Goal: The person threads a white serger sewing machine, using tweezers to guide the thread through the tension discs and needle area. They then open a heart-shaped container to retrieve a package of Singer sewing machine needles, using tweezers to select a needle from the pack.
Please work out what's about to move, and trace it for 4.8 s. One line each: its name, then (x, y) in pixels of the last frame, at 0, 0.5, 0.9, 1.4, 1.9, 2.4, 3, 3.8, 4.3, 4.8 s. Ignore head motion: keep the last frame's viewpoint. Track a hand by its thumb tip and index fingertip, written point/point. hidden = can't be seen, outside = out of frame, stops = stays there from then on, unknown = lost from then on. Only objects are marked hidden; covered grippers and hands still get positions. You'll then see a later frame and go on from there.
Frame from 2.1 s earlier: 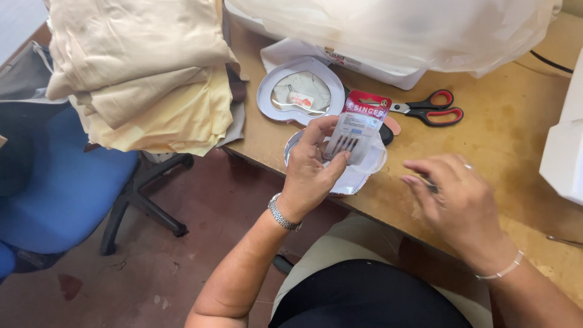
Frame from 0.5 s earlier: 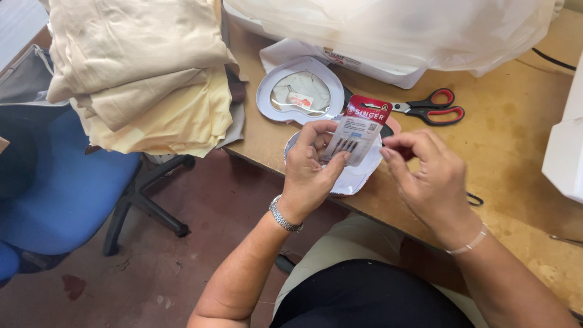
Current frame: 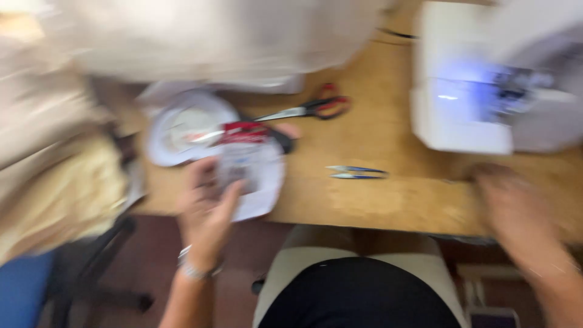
Singer needle pack: (240, 157) (237, 158) (247, 157) (252, 157) (256, 161) (261, 162) (264, 161) (268, 166) (268, 163) (256, 158)
metal bent-tip tweezers: (461, 210) (487, 219) (334, 316) (286, 266) (293, 200) (260, 187) (263, 187) (257, 186) (260, 179) (278, 152)
left hand: (243, 184)/(222, 163) (240, 183)/(217, 165) (248, 181)/(232, 160) (248, 182)/(233, 160) (250, 182)/(238, 162) (251, 181)/(241, 162) (251, 181)/(243, 162) (254, 184)/(251, 164) (254, 181)/(250, 161) (250, 180)/(239, 162)
right hand: (491, 196)/(474, 175) (460, 213)/(460, 203) outside/(326, 301) (348, 290)/(323, 272) (318, 191)/(305, 179) (297, 167)/(291, 164) (302, 165)/(294, 165) (305, 151)/(287, 166) (307, 141)/(290, 160) (314, 135)/(306, 136)

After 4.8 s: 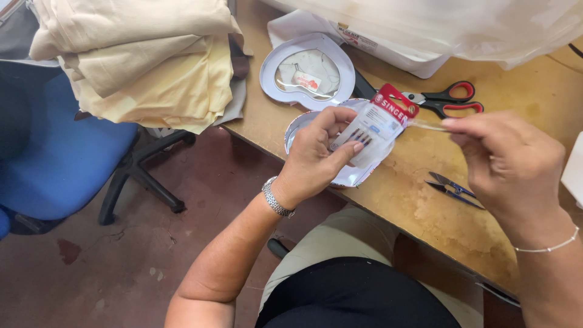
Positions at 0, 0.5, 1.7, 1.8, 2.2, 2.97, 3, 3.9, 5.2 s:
Singer needle pack: (376, 126) (367, 112) (367, 112) (369, 114) (371, 118) (378, 127) (378, 128) (381, 129) (383, 138)
metal bent-tip tweezers: (443, 128) (391, 166) (420, 146) (431, 146) (407, 130) (410, 145) (410, 145) (412, 147) (409, 150)
left hand: (359, 145)/(357, 123) (360, 137)/(341, 127) (360, 139)/(352, 116) (361, 141)/(353, 120) (360, 143)/(354, 122) (362, 145)/(365, 125) (361, 146)/(365, 126) (361, 146)/(364, 127) (365, 154)/(374, 136)
right hand: (452, 128)/(446, 126) (379, 172)/(396, 158) (422, 150)/(415, 138) (414, 154)/(419, 138) (402, 142)/(410, 124) (417, 135)/(408, 137) (415, 135)/(408, 137) (416, 143)/(415, 146) (422, 132)/(418, 147)

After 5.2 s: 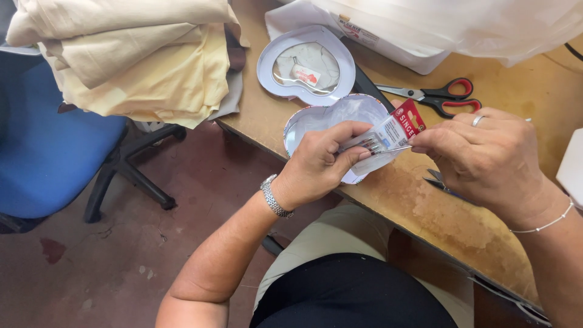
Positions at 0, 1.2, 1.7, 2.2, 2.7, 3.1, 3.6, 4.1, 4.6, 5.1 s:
right hand: (423, 129)/(419, 144) (416, 156)/(416, 164) (421, 145)/(421, 151) (419, 148)/(417, 154) (412, 150)/(415, 150) (411, 154)/(414, 153) (418, 152)/(413, 145) (419, 148)/(414, 146) (414, 152)/(407, 138) (411, 142)/(410, 142)

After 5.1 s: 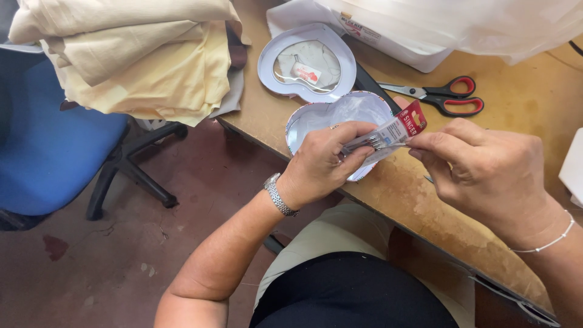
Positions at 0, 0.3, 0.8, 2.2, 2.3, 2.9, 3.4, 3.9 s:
Singer needle pack: (387, 133) (388, 133) (384, 133) (477, 133) (504, 158) (552, 226) (534, 222) (496, 198)
metal bent-tip tweezers: (409, 145) (408, 146) (399, 145) (536, 217) (566, 234) outside outside outside
left hand: (368, 149)/(376, 130) (368, 149)/(377, 130) (366, 147)/(375, 128) (476, 169)/(459, 150) (500, 189)/(482, 171) (576, 255)/(563, 236) (556, 253)/(552, 234) (517, 221)/(513, 212)
right hand: (414, 139)/(413, 139) (417, 140)/(413, 141) (408, 137)/(413, 141) (461, 191)/(466, 179) (483, 202)/(487, 196) (550, 253)/(548, 259) (532, 244)/(531, 247) (527, 252)/(540, 233)

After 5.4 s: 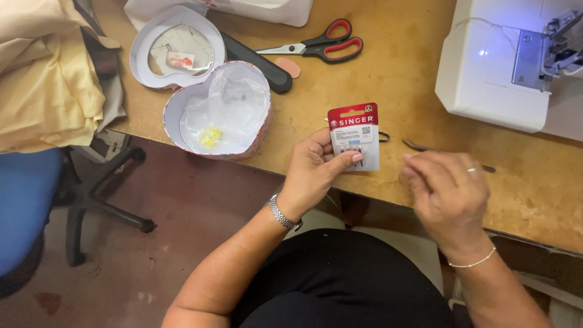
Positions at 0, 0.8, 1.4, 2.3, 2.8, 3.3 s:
Singer needle pack: (354, 138) (350, 131) (350, 130) (344, 131) stops
left hand: (362, 154)/(359, 138) (347, 149)/(351, 140) (345, 148)/(351, 143) (349, 142)/(350, 135) (349, 143)/(350, 133) (348, 147)/(350, 133)
right hand: (404, 161)/(408, 155) (362, 149)/(365, 149) (356, 146)/(363, 148) (361, 159)/(356, 155) (365, 165)/(352, 148) (426, 166)/(427, 146)

